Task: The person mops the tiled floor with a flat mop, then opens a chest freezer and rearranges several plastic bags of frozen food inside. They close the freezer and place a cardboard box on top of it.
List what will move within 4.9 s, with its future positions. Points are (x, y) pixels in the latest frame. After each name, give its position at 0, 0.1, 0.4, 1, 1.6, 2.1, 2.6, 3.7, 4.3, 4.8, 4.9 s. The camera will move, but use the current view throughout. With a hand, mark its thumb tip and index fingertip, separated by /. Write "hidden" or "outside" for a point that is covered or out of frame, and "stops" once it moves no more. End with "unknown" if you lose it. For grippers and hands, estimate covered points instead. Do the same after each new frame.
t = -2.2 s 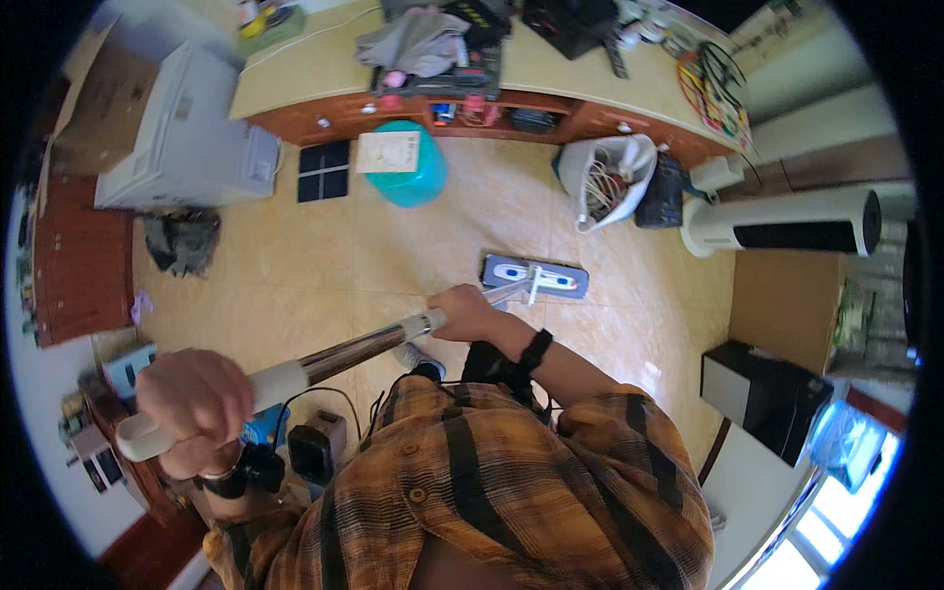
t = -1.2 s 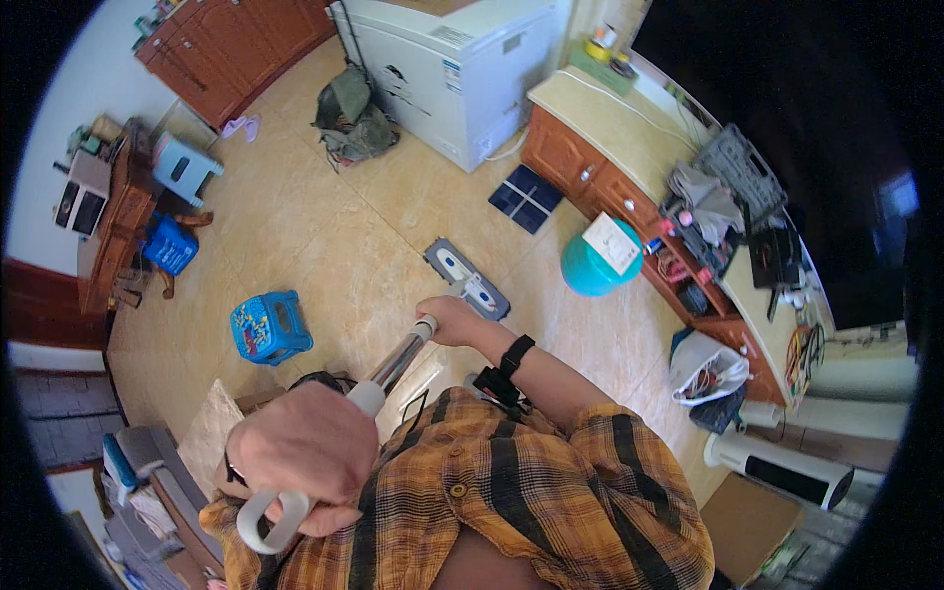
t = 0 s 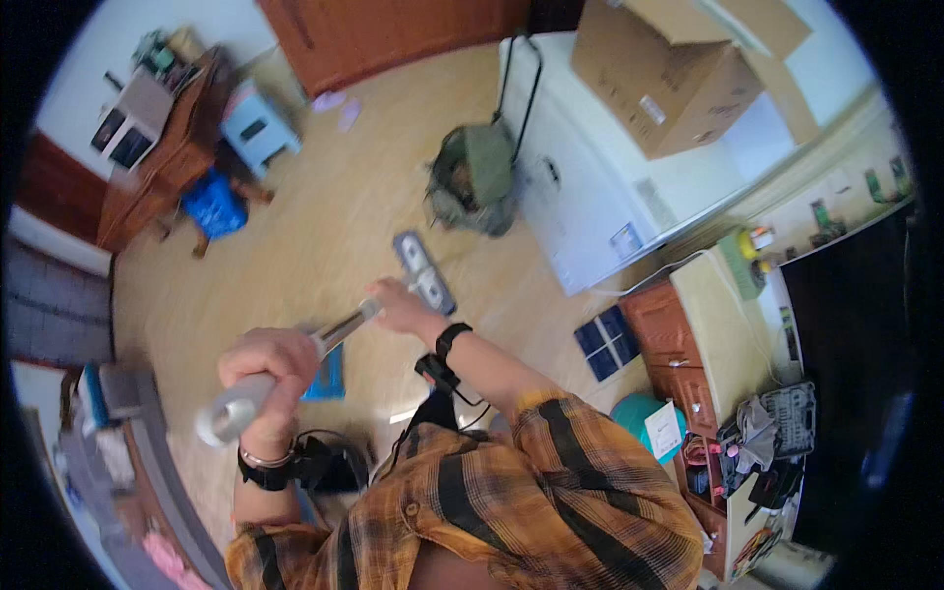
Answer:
flat mop with metal pole: (361, 313) (360, 299) (320, 184) (420, 129) (480, 142) (509, 120) (495, 78) (475, 101) (473, 112) (481, 122) (487, 120)
open cardboard box: (679, 74) (679, 74) (679, 74) (674, 49) (704, 54) (714, 55) (693, 36) (789, 253) (651, 487) (579, 484) (573, 480)
left hand: (326, 384)/(304, 394) (289, 337)/(273, 353) (259, 125)/(247, 144) (365, 55)/(348, 62) (442, 29)/(423, 35) (495, 8)/(480, 12) (492, 5)/(480, 5) outside stops
right hand: (376, 303)/(377, 285) (379, 297)/(380, 273) (538, 154)/(549, 147) (696, 39)/(725, 45) (713, 55)/(721, 45) (709, 60)/(716, 52) (697, 51)/(700, 44) (822, 348)/(842, 403) (625, 573)/outside (580, 510)/(560, 526) (571, 492)/(553, 505)

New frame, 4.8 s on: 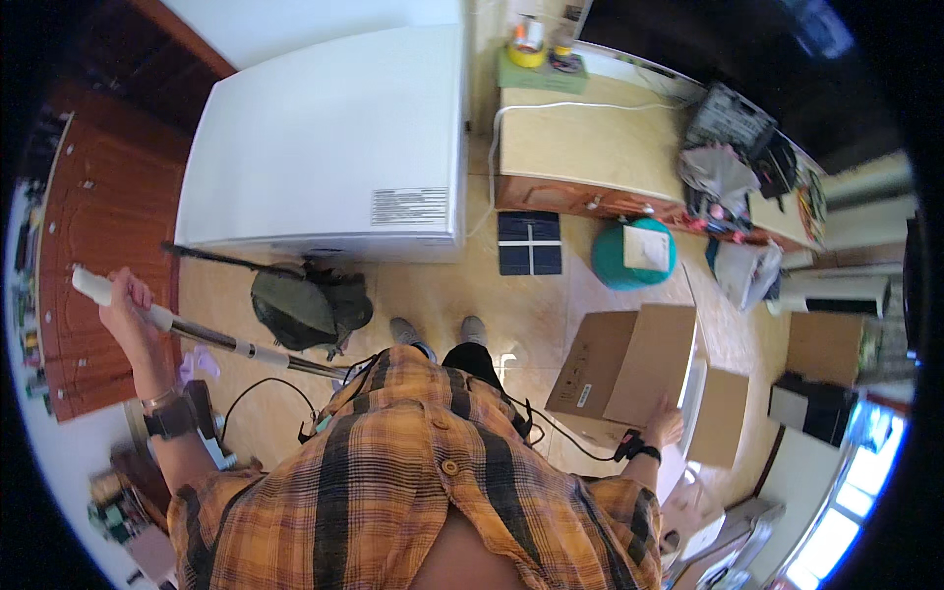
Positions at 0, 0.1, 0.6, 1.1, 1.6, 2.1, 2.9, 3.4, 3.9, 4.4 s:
flat mop with metal pole: (251, 351) (251, 347) (242, 330) (175, 344) (135, 356) (148, 366) (169, 360) (174, 314) (165, 275) (175, 283)
open cardboard box: (642, 376) (635, 376) (582, 351) (500, 281) (500, 281) (500, 281) (500, 281) (500, 281) hidden hidden
white chest freezer lid: (332, 140) (332, 140) (332, 140) (332, 140) (288, 144) (206, 136) (204, 41) (244, 5) (101, 63) (101, 63)
left hand: (123, 267)/(121, 278) (123, 267)/(121, 281) (125, 267)/(122, 289) (101, 307)/(102, 324) (85, 346)/(90, 361) (94, 344)/(97, 354) (99, 363)/(101, 370) (99, 316)/(100, 330) (99, 286)/(101, 299) (91, 311)/(95, 332)
right hand: (663, 395)/(665, 416) (643, 390)/(644, 408) (554, 370)/(557, 373) (422, 218)/(422, 235) (404, 186)/(399, 196) (390, 104)/(412, 137) outside outside (292, 104)/(294, 92) (297, 157)/(317, 134)

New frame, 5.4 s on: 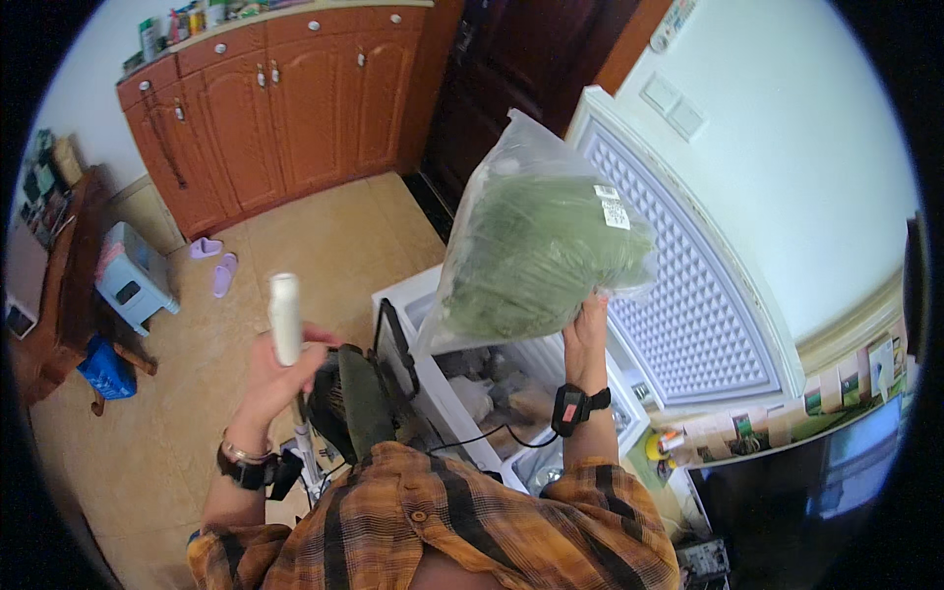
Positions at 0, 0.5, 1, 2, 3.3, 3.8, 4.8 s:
flat mop with metal pole: (298, 413) (264, 429) (255, 425) (303, 408) (338, 375) (337, 375) (348, 371)
labelled bag of green vegetables: (534, 248) (365, 263) (340, 263) (572, 311) (524, 349) (544, 337) (522, 343)
left hand: (323, 352)/(324, 338) (298, 354)/(279, 334) (282, 358)/(259, 342) (267, 321)/(265, 327) (284, 317)/(277, 322) (278, 320)/(274, 322) (295, 319)/(284, 326)
right hand: (580, 282)/(585, 266) (446, 271)/(436, 245) (401, 274)/(403, 241) (591, 319)/(596, 315) (542, 355)/(544, 348) (553, 333)/(560, 335) (530, 334)/(538, 335)

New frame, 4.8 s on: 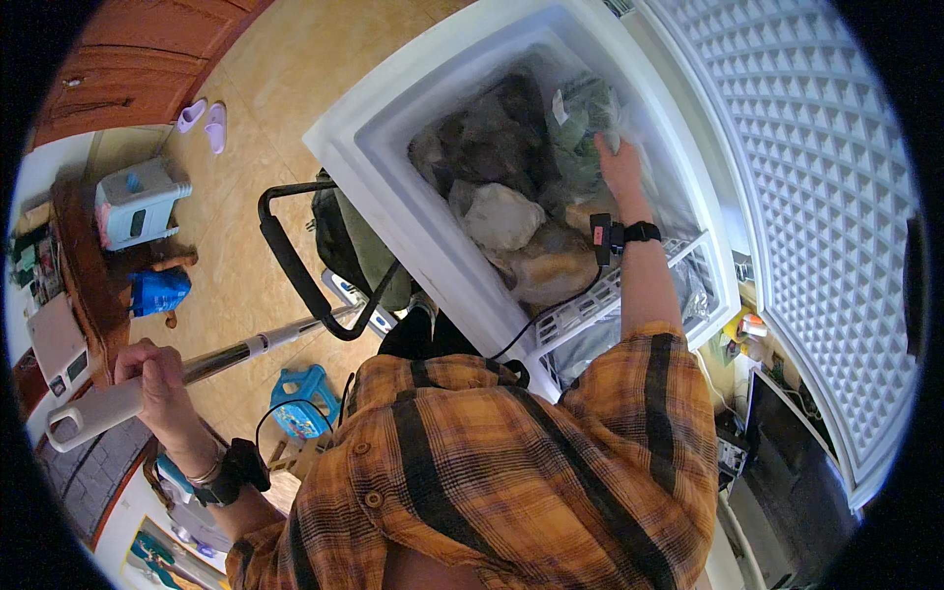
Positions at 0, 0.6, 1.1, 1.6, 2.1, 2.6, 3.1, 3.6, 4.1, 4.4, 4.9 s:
flat mop with metal pole: (257, 345) (252, 340) (246, 334) (242, 333) (243, 330) (248, 325) (256, 309) stops
labelled bag of green vegetables: (584, 145) (569, 124) (589, 195) stops
left hand: (150, 363)/(156, 357) (151, 370)/(154, 365) (153, 368)/(156, 359) (154, 370)/(156, 363) (151, 383)/(154, 373) (154, 380)/(155, 370) (155, 360)/(157, 352) (146, 353)/(151, 348) (148, 349)/(152, 346) (146, 353)/(149, 346) (144, 373)/(146, 372)
right hand: (596, 135)/(610, 133) (579, 117)/(599, 120) (620, 195)/(632, 202) (569, 215)/(584, 181) (500, 241)/(496, 226) (512, 281)/(516, 278) (497, 247)/(511, 227) (519, 275)/(521, 277) (509, 273)/(509, 270) (473, 218)/(487, 220) (495, 233)/(501, 233)

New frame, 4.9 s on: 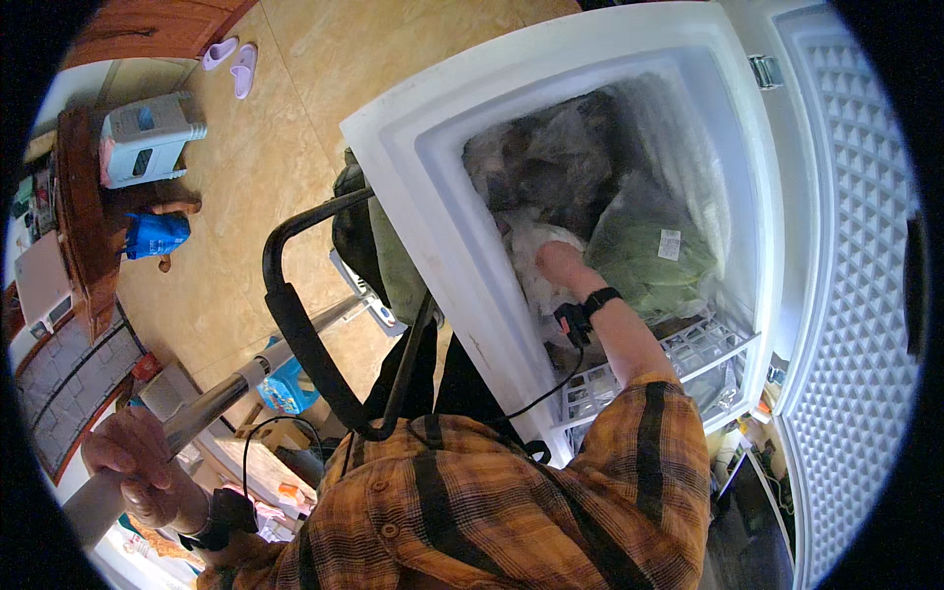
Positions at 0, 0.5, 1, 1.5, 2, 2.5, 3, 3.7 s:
bag of white frozen food: (543, 260) (546, 260) (568, 267) stops
clear bag of dark frozen food: (561, 165) (561, 165) (561, 165) (559, 165) (546, 178) (533, 212) (532, 214) (550, 183)
left hand: (128, 484)/(127, 458) (127, 481)/(128, 455) (124, 461)/(123, 439) (114, 473)/(118, 455) (120, 462)/(119, 442) (119, 462)/(119, 438) (126, 465)/(122, 438) (133, 465)/(128, 436)
right hand: (539, 264)/(544, 263) (542, 275)/(552, 278) (610, 169)/(623, 161) (553, 176)/(562, 158) (553, 219)/(560, 222) (534, 258)/(538, 258) (518, 256)/(521, 252) (539, 205)/(544, 202)

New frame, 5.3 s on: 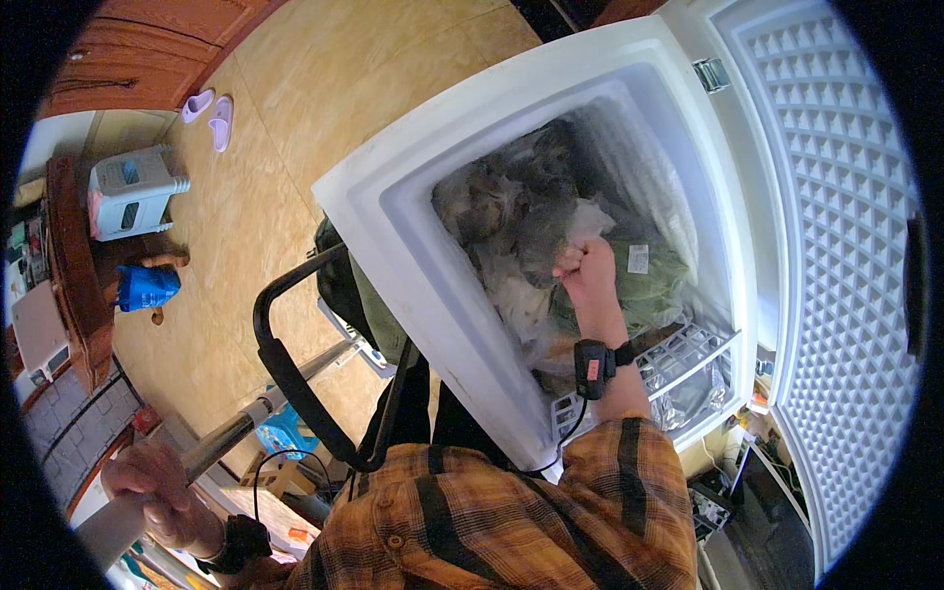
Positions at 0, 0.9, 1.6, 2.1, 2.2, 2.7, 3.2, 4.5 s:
flat mop with metal pole: (257, 409) (273, 420) (232, 367) (319, 357) (333, 340) (336, 323) (337, 322) (307, 389)
clear bag of dark frozen food: (558, 236) (564, 355) (545, 348) stops
clear bag of greyish-brown frozen food: (543, 159) (543, 159) (543, 159) (543, 159) (552, 166) (545, 171) (539, 166) (581, 247)
left hand: (151, 506)/(144, 481) (228, 411)/(206, 411) (293, 341)/(300, 344) (291, 329)/(288, 351) (288, 345)/(285, 376) (270, 359)/(275, 407) (271, 358)/(277, 394) (321, 287)/(322, 288)
right hand: (579, 237)/(582, 246) (590, 384)/(578, 389) (549, 417)/(555, 403) (560, 200)/(570, 192) (556, 194)/(572, 178) (539, 203)/(560, 193) (536, 197)/(543, 184) (654, 276)/(652, 241)

